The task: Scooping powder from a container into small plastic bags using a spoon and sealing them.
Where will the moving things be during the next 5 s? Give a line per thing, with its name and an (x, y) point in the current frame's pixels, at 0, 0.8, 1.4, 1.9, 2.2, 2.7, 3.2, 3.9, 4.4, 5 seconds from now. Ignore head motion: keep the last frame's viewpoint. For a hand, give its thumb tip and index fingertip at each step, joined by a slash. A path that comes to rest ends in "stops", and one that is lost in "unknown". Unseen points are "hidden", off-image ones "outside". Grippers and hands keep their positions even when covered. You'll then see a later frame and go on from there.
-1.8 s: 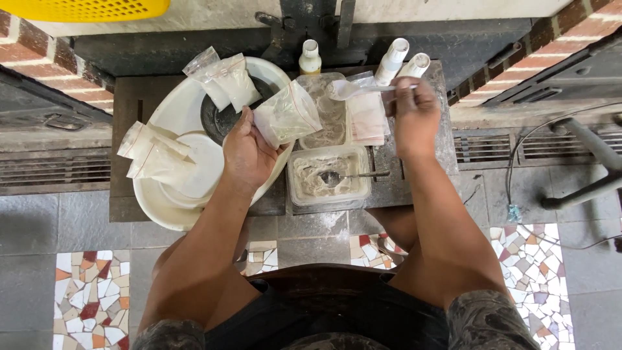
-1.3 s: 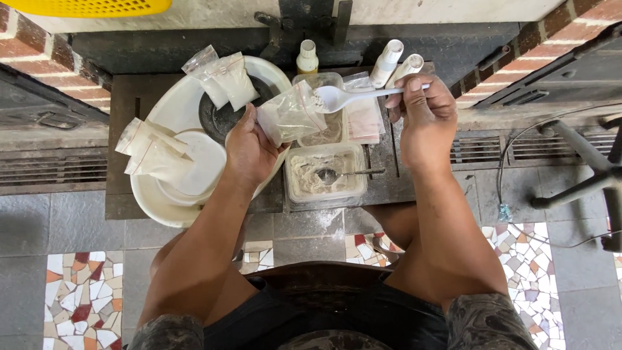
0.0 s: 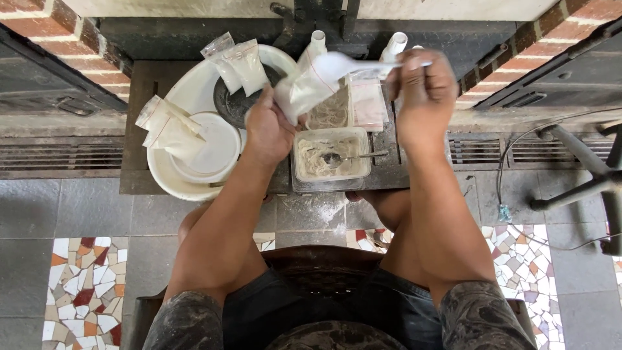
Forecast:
small clear zip bag of powder: (306, 91) (272, 73) (271, 74) (277, 77) (277, 81) (294, 91) (303, 96) (286, 82) (289, 84) (291, 87)
white plastic spoon: (367, 65) (335, 93) (350, 96) (353, 86) (375, 78) (371, 67) (364, 74) (360, 75) (350, 88) (374, 63)
left hand: (266, 86)/(288, 81) (233, 77)/(259, 74) (230, 78)/(256, 74) (235, 76)/(261, 74) (237, 78)/(261, 77) (256, 80)/(275, 83) (264, 79)/(285, 87) (244, 74)/(269, 78) (245, 75)/(272, 77) (252, 79)/(270, 77)
right hand: (411, 58)/(399, 66) (353, 89)/(345, 89) (368, 92)/(360, 91) (381, 82)/(369, 83) (413, 72)/(398, 74) (428, 54)/(411, 62) (408, 63)/(388, 71) (391, 76)/(379, 75) (367, 93)/(360, 87) (419, 56)/(406, 61)

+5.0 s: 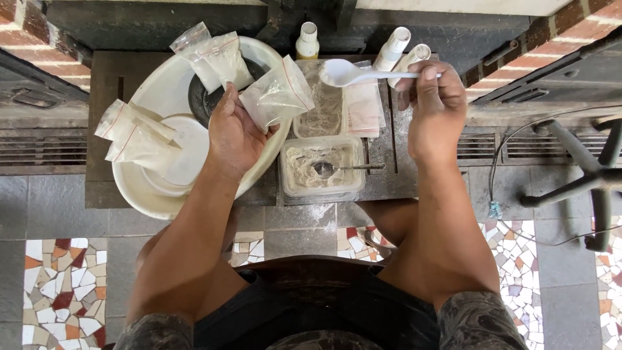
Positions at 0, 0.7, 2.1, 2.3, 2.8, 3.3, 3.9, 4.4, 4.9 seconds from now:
white plastic spoon: (374, 74) (338, 100) (338, 112) (336, 112) (336, 112) (336, 112) (341, 105) stops
left hand: (230, 86)/(252, 82) (234, 85)/(262, 94) (223, 83)/(252, 84) (224, 84)/(252, 86) (224, 84)/(254, 83) stops
right hand: (427, 69)/(411, 74) (386, 99)/(367, 104) (353, 109)/(346, 106) (347, 114)/(342, 109) (348, 112)/(342, 106) (347, 112)/(341, 106) (351, 102)/(348, 99) stops

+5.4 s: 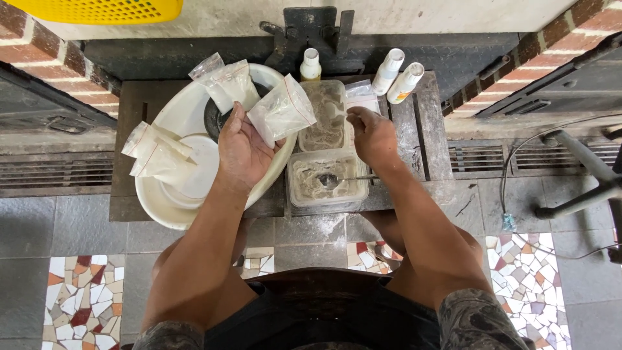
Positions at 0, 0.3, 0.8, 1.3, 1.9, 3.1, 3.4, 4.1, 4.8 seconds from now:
white plastic spoon: (341, 114) (338, 113) (353, 102) (365, 93) (353, 101) (372, 85) (349, 103) (349, 106) (354, 104)
left hand: (233, 100)/(263, 101) (234, 100)/(263, 101) (233, 100)/(261, 102) (235, 103)/(265, 105) (242, 105)/(268, 109) stops
right hand: (354, 115)/(350, 111) (352, 118)/(347, 113) (383, 99)/(370, 99) (419, 84)/(397, 88) (394, 94)/(379, 99) (418, 90)/(400, 90) (364, 110)/(358, 105) (368, 107)/(359, 104) (378, 103)/(367, 102)

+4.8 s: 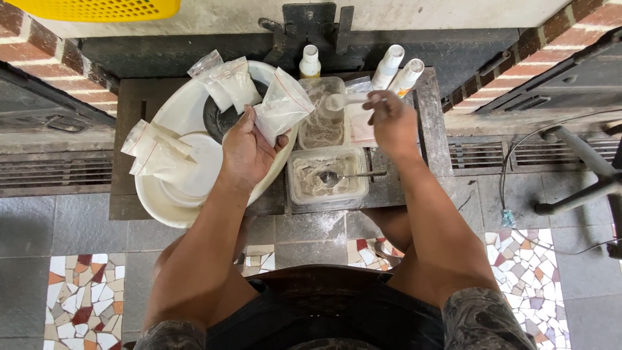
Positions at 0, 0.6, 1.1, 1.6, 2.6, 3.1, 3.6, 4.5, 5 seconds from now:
small clear zip bag of powder: (283, 106) (290, 115) (297, 115) (280, 106) (278, 103) (278, 106) stops
white plastic spoon: (354, 101) (366, 93) (345, 105) (357, 88) (334, 117) (349, 120) (347, 117) (349, 113) (345, 117)
left hand: (244, 104)/(270, 106) (256, 108)/(275, 113) (261, 111)/(276, 116) (244, 106)/(265, 106) stops
right hand: (377, 100)/(366, 99) (420, 81)/(400, 87) (384, 100)/(367, 107) (407, 91)/(386, 90) (345, 119)/(336, 116) (363, 118)/(356, 115) (357, 116)/(353, 112) stops

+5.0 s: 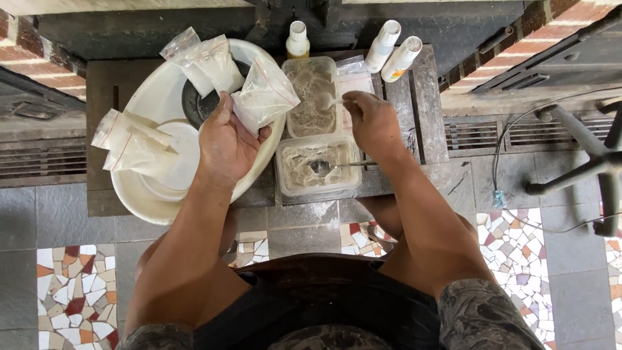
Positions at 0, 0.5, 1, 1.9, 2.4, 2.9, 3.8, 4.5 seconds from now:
small clear zip bag of powder: (263, 95) (267, 95) (276, 103) (271, 99) (277, 99) (294, 102) (357, 78) (363, 83)
white plastic spoon: (337, 101) (359, 78) (360, 86) (365, 72) (338, 107) (336, 109) (332, 115) (332, 115)
left hand: (219, 92)/(248, 93) (224, 92)/(247, 94) (230, 91)/(261, 99) (225, 91)/(254, 94) (230, 91)/(260, 95) (250, 100)/(271, 95) (251, 97)/(262, 118) (255, 99)/(267, 113)
right hand: (348, 101)/(344, 99) (401, 73)/(388, 75) (414, 72)/(395, 80) (415, 74)/(397, 75) (352, 109)/(350, 104) (326, 118)/(322, 95) (378, 84)/(375, 88) (372, 84)/(369, 90)

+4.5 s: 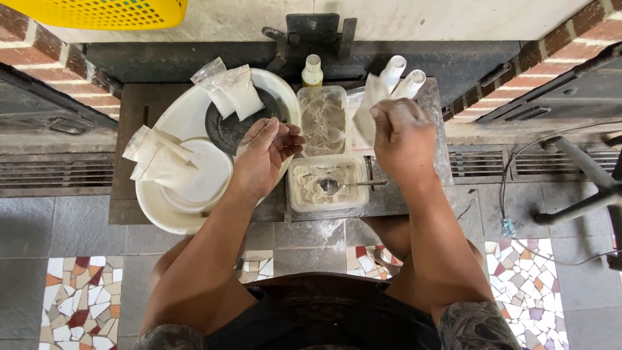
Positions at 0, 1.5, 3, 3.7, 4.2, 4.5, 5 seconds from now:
small clear zip bag of powder: (372, 109) (278, 103) (284, 112) (293, 120) (302, 123) stops
white plastic spoon: (344, 136) (350, 136) (365, 104) (370, 104) (343, 117) (335, 119) (342, 115)
left hand: (274, 121)/(284, 132) (239, 109)/(258, 102) (243, 112)/(260, 111) (257, 115)/(269, 115) (261, 118)/(277, 121) stops
right hand: (380, 110)/(377, 116) (364, 145)/(366, 138) (402, 96)/(386, 98) (424, 93)/(406, 101) (383, 110)/(366, 116) (373, 117)/(358, 120) (388, 110)/(369, 112)

